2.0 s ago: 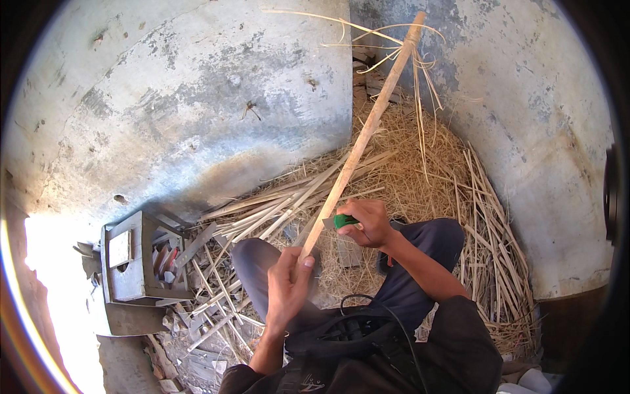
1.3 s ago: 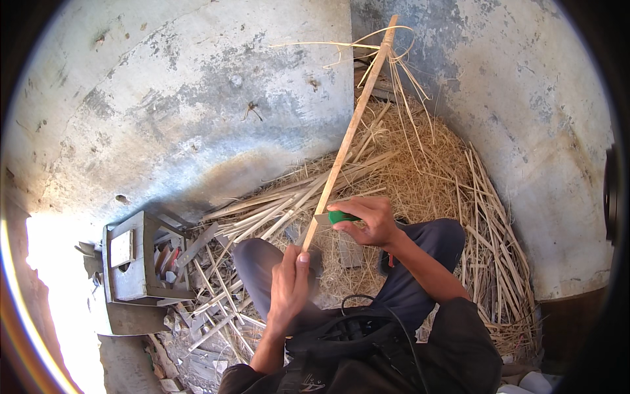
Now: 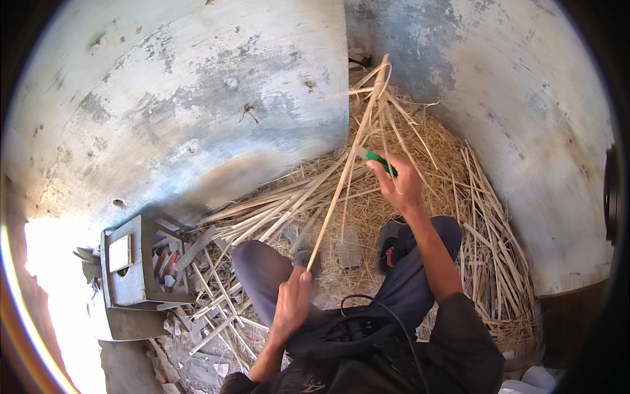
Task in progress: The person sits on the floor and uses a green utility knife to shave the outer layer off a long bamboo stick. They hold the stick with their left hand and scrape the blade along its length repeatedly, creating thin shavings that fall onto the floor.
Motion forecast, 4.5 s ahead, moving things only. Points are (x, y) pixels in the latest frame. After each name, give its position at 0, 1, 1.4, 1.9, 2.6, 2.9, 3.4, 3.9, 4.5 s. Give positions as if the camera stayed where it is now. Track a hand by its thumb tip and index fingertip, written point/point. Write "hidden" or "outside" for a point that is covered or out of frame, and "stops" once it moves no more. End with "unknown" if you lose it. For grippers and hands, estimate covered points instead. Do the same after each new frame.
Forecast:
long bamboo stick: (345, 174) (351, 200) (325, 182) (337, 182) (357, 181) (345, 172) (336, 140) (332, 140) (330, 138)
green utility knife: (380, 163) (407, 160) (387, 162) (356, 188) (388, 161) (383, 157) (329, 225) stops
left hand: (304, 271)/(306, 280) (295, 284)/(299, 301) (290, 259)/(301, 275) (301, 247)/(314, 266) (304, 267)/(310, 270) (302, 257)/(310, 258) (289, 240)/(303, 247) (300, 245)/(307, 240) (300, 249)/(301, 239)
right hand: (366, 167)/(371, 159) (405, 138)/(388, 153) (374, 161)/(381, 156) (339, 192)/(338, 191) (370, 163)/(365, 164) (379, 158)/(367, 162) (324, 232)/(329, 218) (323, 236)/(326, 220) (323, 231)/(329, 216)

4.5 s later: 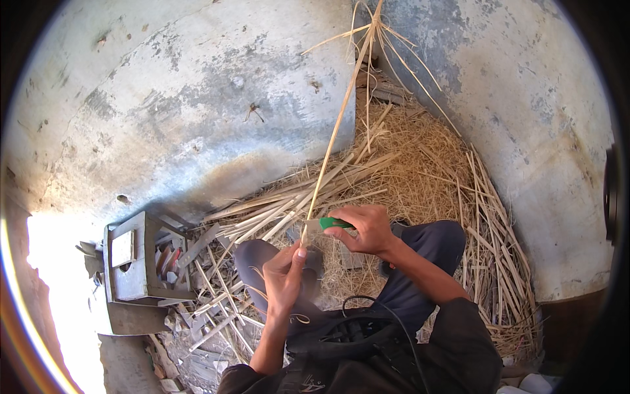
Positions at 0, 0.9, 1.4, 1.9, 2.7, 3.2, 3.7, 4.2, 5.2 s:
long bamboo stick: (334, 139) (357, 167) (356, 159) (361, 180) (338, 137) (336, 138) (333, 143) (340, 161) (352, 154)
green utility knife: (332, 224) (380, 169) (365, 194) (370, 192) (332, 228) (330, 221) (332, 212) (374, 173) (343, 216)
left hand: (302, 249)/(304, 240) (310, 275)/(310, 264) (309, 266)/(304, 256) (311, 250)/(307, 241) (305, 244)/(306, 241) (297, 242)/(299, 240) (297, 245)/(296, 242) (299, 261)/(296, 259) (313, 256)/(309, 251)
right hand: (325, 232)/(331, 218) (370, 170)/(373, 165) (346, 205)/(340, 194) (347, 204)/(340, 191) (323, 237)/(329, 220) (323, 230)/(330, 215) (325, 220)/(334, 208) (364, 175)/(371, 173) (334, 227)/(341, 211)

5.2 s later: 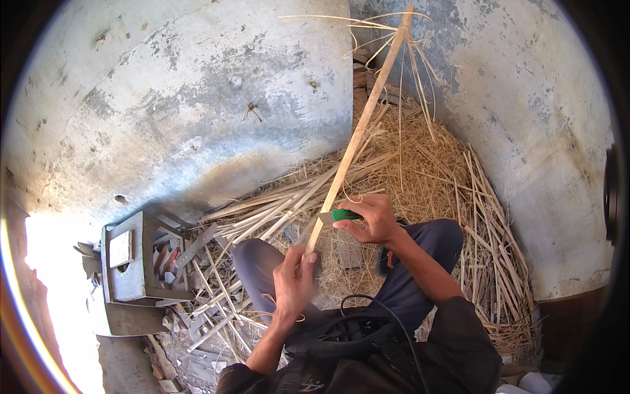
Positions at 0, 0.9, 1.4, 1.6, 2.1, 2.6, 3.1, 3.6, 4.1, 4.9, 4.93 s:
long bamboo stick: (350, 153) (347, 153) (363, 180) (359, 184) (346, 179) (286, 166) (264, 158) (372, 183) (371, 217) (476, 222) (471, 223)
green utility knife: (342, 215) (342, 209) (394, 158) (391, 162) (379, 172) (375, 196) (435, 185) (399, 229) (411, 224) (480, 231) (471, 237)
left hand: (312, 254)/(307, 250) (310, 252)/(311, 253) (310, 274)/(309, 275) (304, 278)/(305, 278) (296, 274)/(305, 281) (257, 264)/(263, 270) (240, 250)/(237, 254) (296, 235)/(288, 223) (312, 233)/(313, 211) (300, 234)/(298, 223) (299, 234)/(296, 222)
right hand: (332, 225)/(339, 209) (333, 217)/(343, 207) (383, 156)/(386, 155) (381, 160)/(385, 157) (369, 174)/(369, 162) (371, 204)/(372, 193) (430, 190)/(434, 184) (396, 212)/(393, 193) (411, 219)/(409, 208) (477, 236)/(480, 233) (470, 239)/(473, 236)

